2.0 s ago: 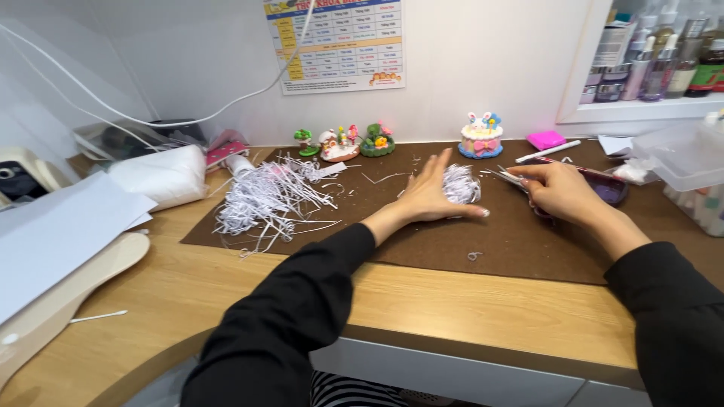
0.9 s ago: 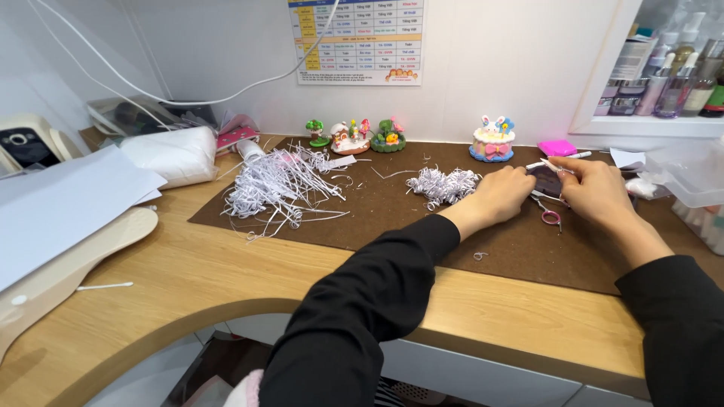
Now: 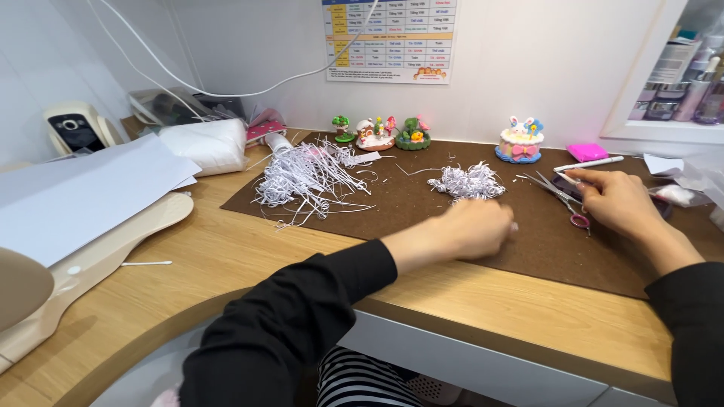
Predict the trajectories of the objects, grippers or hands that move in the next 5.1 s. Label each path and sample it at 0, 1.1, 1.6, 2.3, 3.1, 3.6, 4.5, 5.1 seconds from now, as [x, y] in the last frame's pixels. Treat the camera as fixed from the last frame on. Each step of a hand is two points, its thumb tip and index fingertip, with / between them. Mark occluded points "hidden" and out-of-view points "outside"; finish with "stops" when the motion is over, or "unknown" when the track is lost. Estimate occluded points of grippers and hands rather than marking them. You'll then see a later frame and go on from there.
craft knife with white tip and orange handle: [571, 181] [567, 185] [516, 160] [474, 160] [471, 157] [474, 163] [456, 177] [496, 142]
wide white paper strip: hidden [290, 139] [407, 99] [455, 159] [452, 171] [454, 170] [446, 179] [446, 189]
narrow white paper strip: hidden hidden [383, 154] hidden hidden [431, 220] stops
left hand: [510, 229]/[498, 226] [293, 130]/[287, 147] [390, 94]/[395, 103] [449, 153]/[451, 161] [452, 166]/[455, 173] [455, 170]/[459, 164] [447, 175]/[451, 180] [451, 183]/[449, 193]
right hand: [590, 190]/[567, 174] [580, 191]/[562, 179] [518, 163]/[512, 142] [472, 161]/[476, 147] [476, 165]/[469, 150] [473, 164]/[463, 164] [462, 179]/[447, 169] [500, 151]/[494, 135]

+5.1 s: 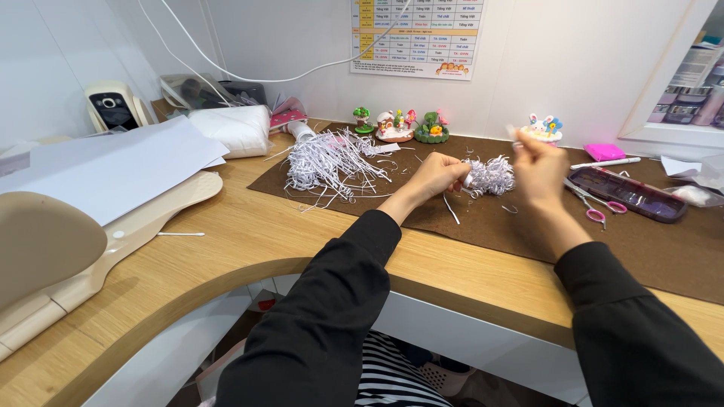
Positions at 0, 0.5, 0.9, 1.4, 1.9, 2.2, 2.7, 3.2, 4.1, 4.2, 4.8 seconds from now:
craft knife with white tip and orange handle: [517, 137] [487, 165] [493, 164] [479, 171] [505, 148] [497, 162] [490, 167] [488, 174] [513, 146] [490, 159] [493, 165]
wide white paper strip: [469, 176] [468, 168] [461, 207] stops
narrow white paper strip: [450, 208] [450, 208] [450, 208] [449, 179] [446, 193] [450, 182] [446, 174] [470, 160] [461, 152] [459, 159] [478, 160]
left hand: [472, 173]/[469, 183] [467, 169]/[464, 174] [454, 191]/[445, 191] [463, 166]/[462, 164] [472, 178]/[473, 177] [466, 166]/[467, 166] [458, 153]/[458, 153] [475, 153]/[473, 151] [449, 163]/[450, 164] [450, 164]/[450, 166] [476, 159]/[482, 161]
right hand: [521, 145]/[516, 130] [492, 171]/[482, 157] [501, 171]/[492, 157] [483, 173]/[475, 151] [510, 157]/[504, 141] [504, 170]/[495, 152] [497, 174]/[487, 156] [487, 173]/[475, 156] [519, 152]/[523, 127] [498, 168]/[492, 140] [497, 171]/[484, 149]

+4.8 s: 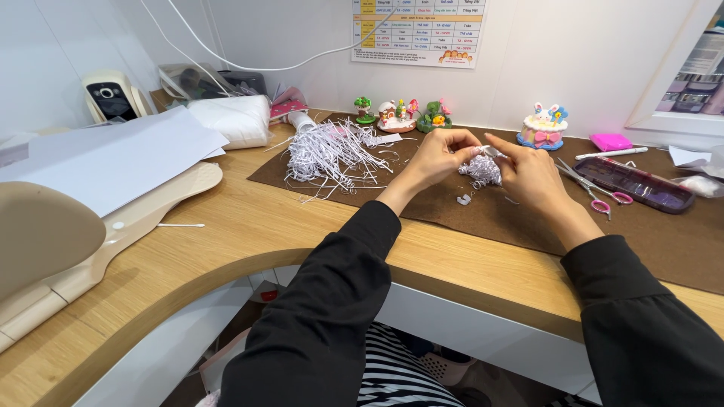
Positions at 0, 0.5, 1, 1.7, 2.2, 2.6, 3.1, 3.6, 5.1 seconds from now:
craft knife with white tip and orange handle: [496, 155] [491, 158] [483, 160] [539, 125] [523, 132] [510, 138] [506, 141] [494, 146] [496, 146]
narrow white paper strip: [481, 149] [477, 150] [473, 156] [471, 165] hidden hidden hidden hidden hidden
thin bent white paper strip: hidden hidden hidden hidden [435, 152] [435, 152] [449, 129] [484, 144] [482, 141]
left hand: [478, 149]/[484, 150] [477, 143]/[481, 153] [473, 155]/[479, 157] [470, 160]/[471, 169] [387, 137]/[384, 127] [408, 149]/[408, 145] [446, 134]/[442, 137] [489, 145]/[489, 144] [476, 146]/[479, 147]
right hand: [499, 161]/[486, 139] [493, 152]/[476, 144] [487, 159]/[472, 143] [539, 130]/[540, 114] [526, 138]/[522, 124] [517, 146]/[511, 133] [513, 147]/[506, 135] [495, 148]/[488, 133] [497, 146]/[491, 129]

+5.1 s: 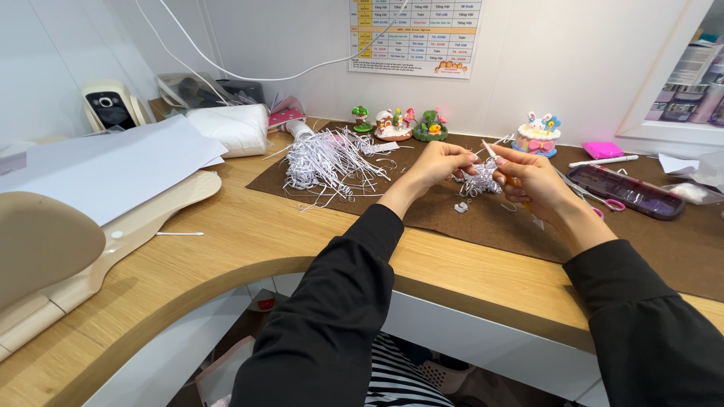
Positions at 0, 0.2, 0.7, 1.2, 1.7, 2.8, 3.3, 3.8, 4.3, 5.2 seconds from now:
craft knife with white tip and orange handle: [496, 158] [482, 162] [508, 156] [504, 151] [485, 168] [491, 159] [552, 132] [548, 132] [539, 137] [529, 140]
thin bent white paper strip: [481, 153] [472, 158] [479, 166] [464, 163] [478, 165] [477, 162] hidden hidden hidden hidden
left hand: [475, 158]/[478, 159] [475, 160]/[477, 163] [478, 167]/[480, 173] [456, 164]/[452, 169] [475, 172]/[471, 174] [477, 163]/[479, 167] [459, 155]/[455, 139] [370, 142]/[379, 139] [366, 162]/[366, 161] [380, 154]/[376, 152]
right hand: [497, 158]/[490, 141] [488, 168]/[476, 153] [515, 165]/[509, 151] [511, 161]/[512, 139] [493, 174]/[480, 163] [497, 163]/[487, 150] [556, 138]/[554, 122] [553, 140]/[550, 123] [544, 142]/[541, 128] [535, 147]/[531, 132]

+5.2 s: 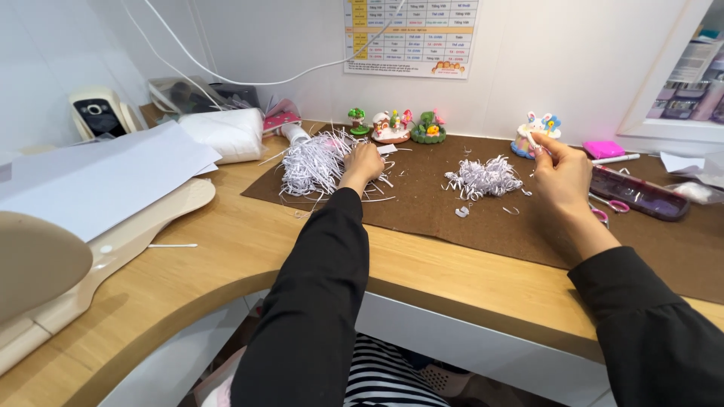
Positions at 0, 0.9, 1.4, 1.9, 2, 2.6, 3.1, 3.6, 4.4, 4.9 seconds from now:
craft knife with white tip and orange handle: [533, 142] [488, 164] [486, 168] [491, 170] [485, 172] [487, 174] [487, 170] [489, 170] [491, 172] [508, 152]
thin white paper strip: [382, 176] [476, 158] [475, 166] [473, 165] [471, 166] [469, 165] [477, 171] [474, 167] [473, 169] [478, 177]
left hand: [379, 158]/[375, 156] [480, 160]/[473, 146] [478, 175]/[475, 159] [471, 167]/[471, 154] [468, 168]/[469, 154] [466, 168]/[466, 153] [473, 171]/[474, 169] [474, 171]/[476, 175] [471, 165]/[475, 169] [478, 173]/[483, 177]
right hand: [540, 150]/[535, 135] [493, 165]/[482, 147] [490, 169]/[476, 152] [494, 172]/[484, 153] [490, 175]/[477, 155] [490, 177]/[475, 157] [493, 173]/[479, 155] [491, 171]/[479, 155] [495, 175]/[484, 155] [514, 160]/[506, 142]

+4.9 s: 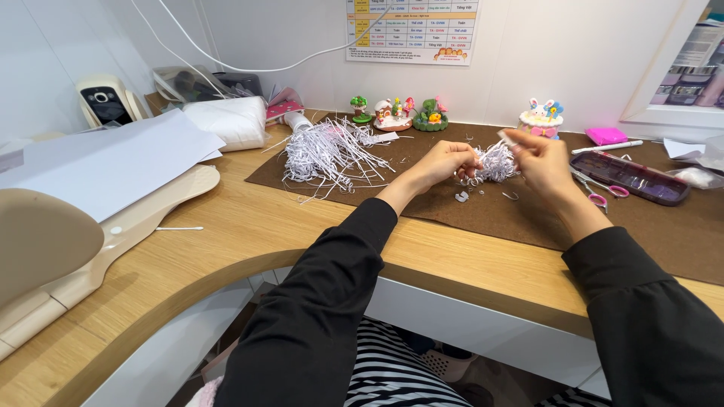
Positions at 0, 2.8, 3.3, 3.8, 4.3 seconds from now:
right hand: [514, 148]/[507, 130] [529, 156]/[521, 139] [522, 160]/[515, 142] stops

